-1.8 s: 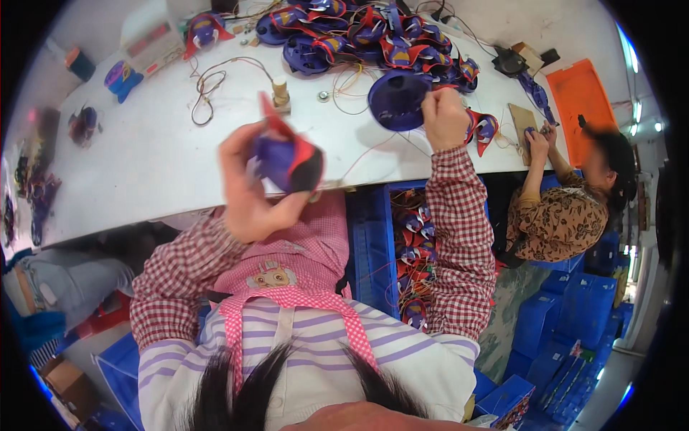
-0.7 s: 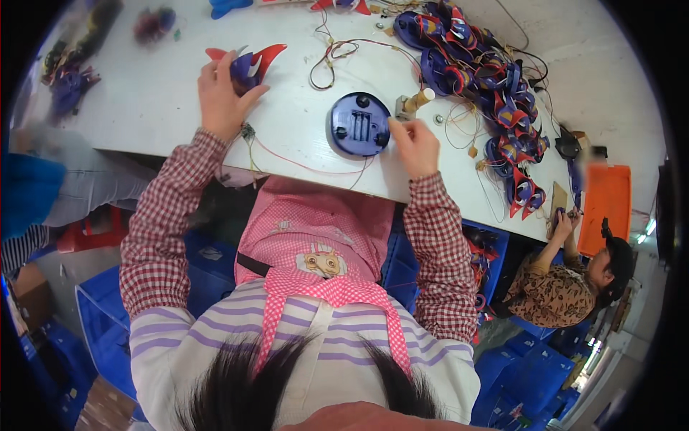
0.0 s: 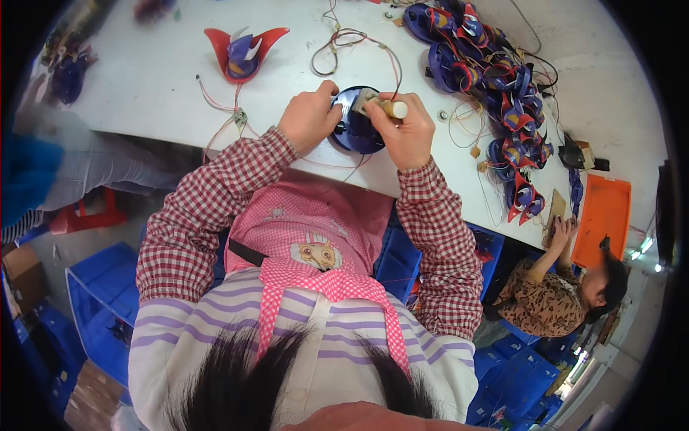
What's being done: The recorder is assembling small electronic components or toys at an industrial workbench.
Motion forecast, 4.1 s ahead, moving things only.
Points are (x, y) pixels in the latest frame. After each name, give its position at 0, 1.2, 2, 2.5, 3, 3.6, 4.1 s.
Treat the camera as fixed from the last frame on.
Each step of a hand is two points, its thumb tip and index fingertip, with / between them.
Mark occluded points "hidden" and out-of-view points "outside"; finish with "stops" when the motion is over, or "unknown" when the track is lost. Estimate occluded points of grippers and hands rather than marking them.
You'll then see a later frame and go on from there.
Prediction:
wired test probe with wooden handle: (379, 106) (364, 119) stops
small circuit boards with wires: (239, 117) (239, 117) (260, 109) (251, 114) stops
left hand: (335, 108)/(330, 95) (186, 146)/(174, 131) (229, 187)/(239, 180) (239, 190)/(250, 190) (234, 194)/(243, 187) (241, 195)/(242, 179) (246, 194)/(245, 181)
right hand: (372, 108)/(382, 98) (285, 158)/(297, 130) (265, 106)/(276, 99) (249, 187)/(246, 176) (255, 128)/(266, 114) (257, 113)/(268, 114) (254, 112)/(265, 112)

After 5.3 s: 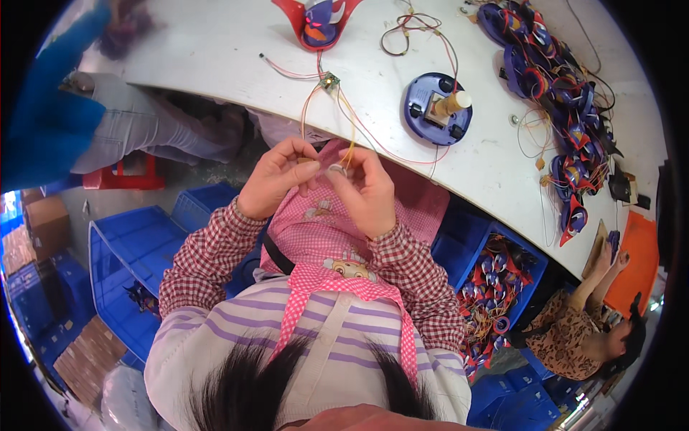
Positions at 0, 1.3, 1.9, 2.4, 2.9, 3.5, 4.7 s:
purple horned toy head with red collar: (319, 20) (319, 20) (319, 20) (319, 20) (319, 20) (319, 20) (401, 54)
wired test probe with wooden handle: (447, 106) (447, 106) (447, 106) (447, 106) (447, 106) (443, 117) (500, 99)
small circuit boards with wires: (329, 82) (332, 82) (334, 82) (334, 82) (329, 86) (329, 86) (446, 85)
left hand: (312, 167)/(317, 157) (322, 155)/(328, 142) (325, 150)/(330, 144) (324, 148)/(326, 136) (425, 134)/(433, 66) (426, 136)/(432, 71) (392, 86)/(391, 43)
right hand: (335, 179)/(337, 160) (333, 173)/(332, 161) (334, 167)/(332, 157) (335, 168)/(335, 157) (355, 211)/(364, 179) (428, 114)/(436, 103) (443, 100)/(447, 89)

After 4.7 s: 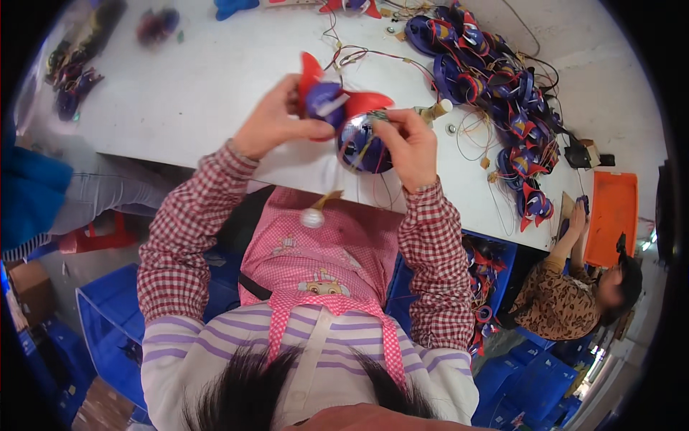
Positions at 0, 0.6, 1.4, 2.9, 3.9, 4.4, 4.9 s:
purple horned toy head with red collar: (327, 102) (261, 83) (117, 59) (117, 67) stops
round purple toy base: (367, 143) (284, 97) hidden hidden hidden hidden hidden
wired test probe with wooden handle: (433, 112) (433, 112) (433, 112) (433, 112) (436, 108) (414, 126) (398, 142)
purple horned toy head with red collar: hidden hidden hidden (275, 155) (254, 96) stops
round purple toy base: hidden hidden hidden (406, 198) (391, 136) stops
left hand: (325, 132)/(321, 86) (277, 117)/(248, 59) (126, 77)/(114, 74) (279, 179)/(283, 130) (259, 106)/(224, 75) (373, 119)/(365, 103) (368, 124)/(364, 113)
right hand: (377, 130)/(380, 118) (306, 92)/(325, 60) (497, 199)/(493, 195) (445, 216)/(442, 224) (430, 102)/(439, 100) (407, 120)/(417, 118) (392, 136)/(406, 134)

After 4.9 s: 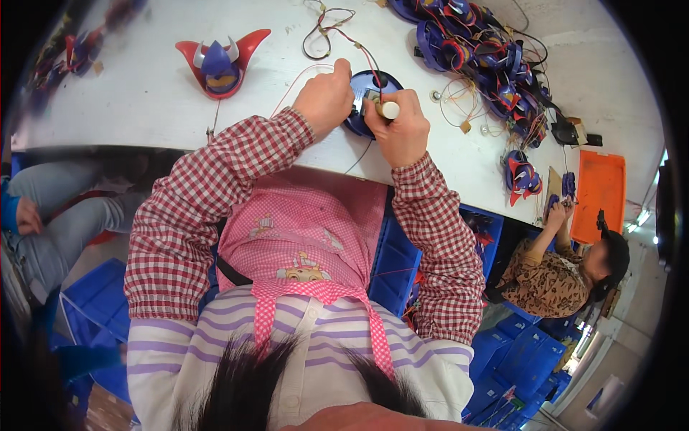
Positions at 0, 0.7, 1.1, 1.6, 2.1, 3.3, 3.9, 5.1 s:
small circuit boards with wires: (211, 135) (211, 135) (216, 132) (240, 114) (244, 109) (195, 132) (207, 126) (206, 131)
left hand: (346, 90)/(342, 79) (197, 170)/(192, 141) (216, 139)/(223, 128) (235, 120)/(238, 113) (239, 111)/(240, 97) (226, 201)/(238, 201) (211, 205)/(217, 194) (198, 131)/(200, 113)
right hand: (373, 101)/(389, 98) (292, 231)/(291, 221) (262, 188)/(270, 168) (257, 189)/(260, 167) (252, 204)/(250, 193) (244, 208)/(240, 197) (242, 172)/(241, 164) (256, 184)/(246, 180)

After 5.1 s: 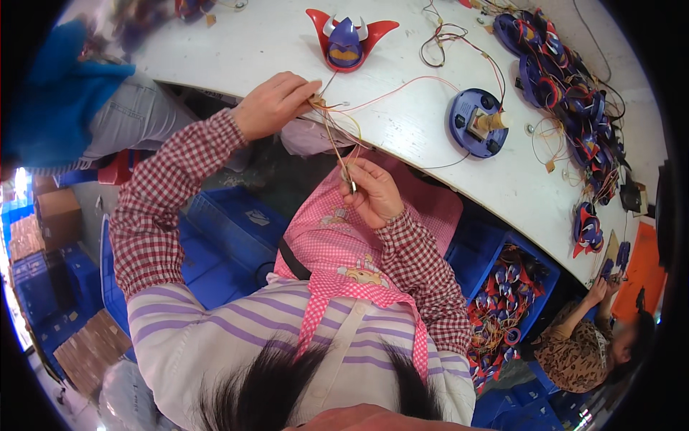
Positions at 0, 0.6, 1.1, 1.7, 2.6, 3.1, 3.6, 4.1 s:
small circuit boards with wires: (318, 101) (316, 104) (308, 100) stops
left hand: (307, 101)/(314, 85) (339, 192)/(336, 182) (331, 177)/(328, 175) (333, 168)/(331, 170) (334, 164)/(333, 165) (334, 163)/(334, 165) unknown

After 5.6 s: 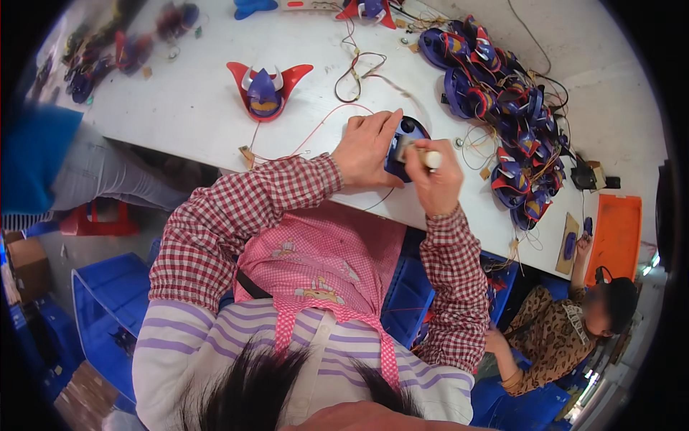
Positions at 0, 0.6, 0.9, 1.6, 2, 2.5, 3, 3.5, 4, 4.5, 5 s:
wired test probe with wooden handle: (417, 155) (429, 106) (432, 111) stops
purple horned toy head with red collar: (264, 93) (264, 93) (274, 88) (377, 122) (394, 138) (172, 61) (176, 3) (193, 7) stops
round purple toy base: (405, 149) (396, 150) (396, 150) (402, 158) (405, 142) (181, 81) (179, 21) hidden hidden hidden hidden
purple horned toy head with red collar: hidden hidden hidden hidden hidden hidden (478, 104) (478, 104) (486, 107) (503, 104) (524, 88)
left hand: (400, 179)/(400, 112) (248, 124)/(227, 90) (283, 106)/(254, 80) (378, 135)/(375, 121) (386, 164)/(376, 123) (179, 67)/(168, 65) (173, 16)/(169, 24) (314, 25)/(317, 10) (476, 123)/(468, 88) (500, 119)/(489, 83) (531, 110)/(511, 73)
right hand: (414, 148)/(421, 141) (413, 117)/(425, 104) (250, 157)/(264, 140) (416, 137)/(423, 128) (410, 128)/(424, 118) (326, 130)/(332, 111) (316, 140)/(320, 131) (454, 146)/(451, 140) (436, 120)/(447, 109) (433, 115)/(443, 106) (453, 131)/(460, 128)

